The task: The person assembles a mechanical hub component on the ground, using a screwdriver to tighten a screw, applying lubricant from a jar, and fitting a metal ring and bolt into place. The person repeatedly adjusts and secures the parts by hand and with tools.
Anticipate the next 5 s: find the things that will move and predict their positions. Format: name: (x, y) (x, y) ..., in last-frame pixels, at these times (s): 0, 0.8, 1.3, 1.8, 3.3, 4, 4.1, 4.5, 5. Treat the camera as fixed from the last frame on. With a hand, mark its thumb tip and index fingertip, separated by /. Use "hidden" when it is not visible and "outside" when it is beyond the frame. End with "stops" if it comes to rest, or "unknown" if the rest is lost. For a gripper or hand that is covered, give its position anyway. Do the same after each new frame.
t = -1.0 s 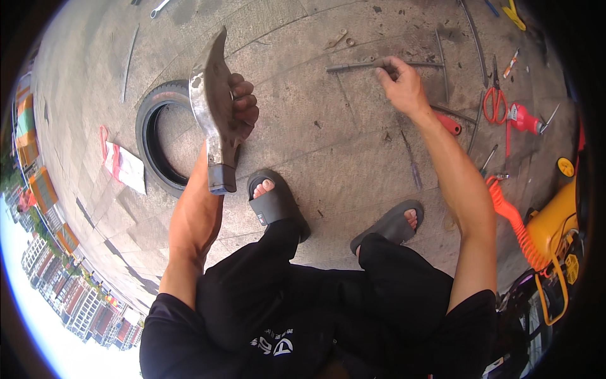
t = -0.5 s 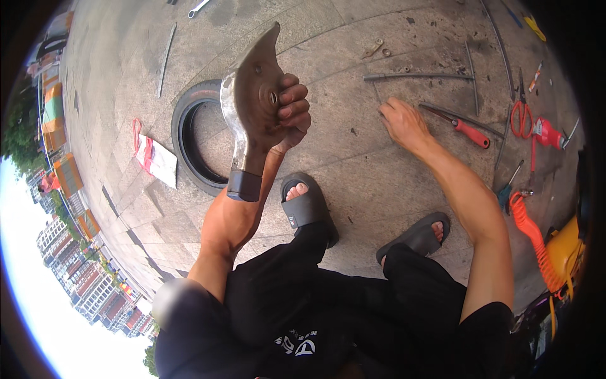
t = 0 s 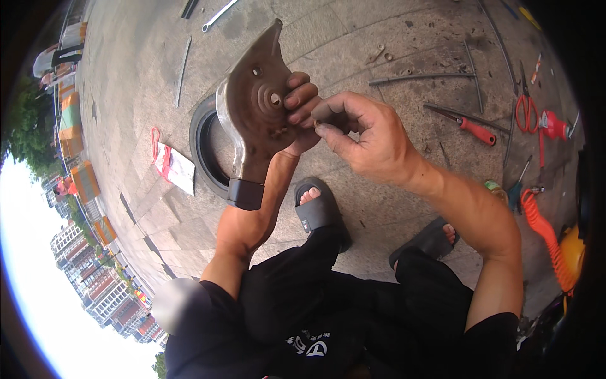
rusty metal hub plate with black end cap: (258, 109) (256, 111) (258, 107) (266, 101) (264, 107) (269, 109) (266, 112) (277, 107) (278, 112)
small metal ring spacer: (388, 57) (388, 57) (375, 54) (293, 119) (286, 142) (289, 145) (295, 135) (299, 147) (305, 137)
left hand: (266, 86)/(290, 82) (274, 89)/(290, 88) (272, 88)/(288, 85) (273, 85)/(303, 77) (281, 80)/(314, 75) (290, 83)/(318, 84) (292, 88)/(317, 86) (296, 82)/(330, 85) (303, 84)/(325, 94)
right hand: (323, 130)/(319, 117) (402, 69)/(403, 58) (377, 64)/(375, 51) (308, 129)/(297, 108) (305, 148)/(290, 124) (322, 142)/(307, 126) (326, 135)/(314, 121) (314, 149)/(299, 130) (337, 111)/(326, 111)

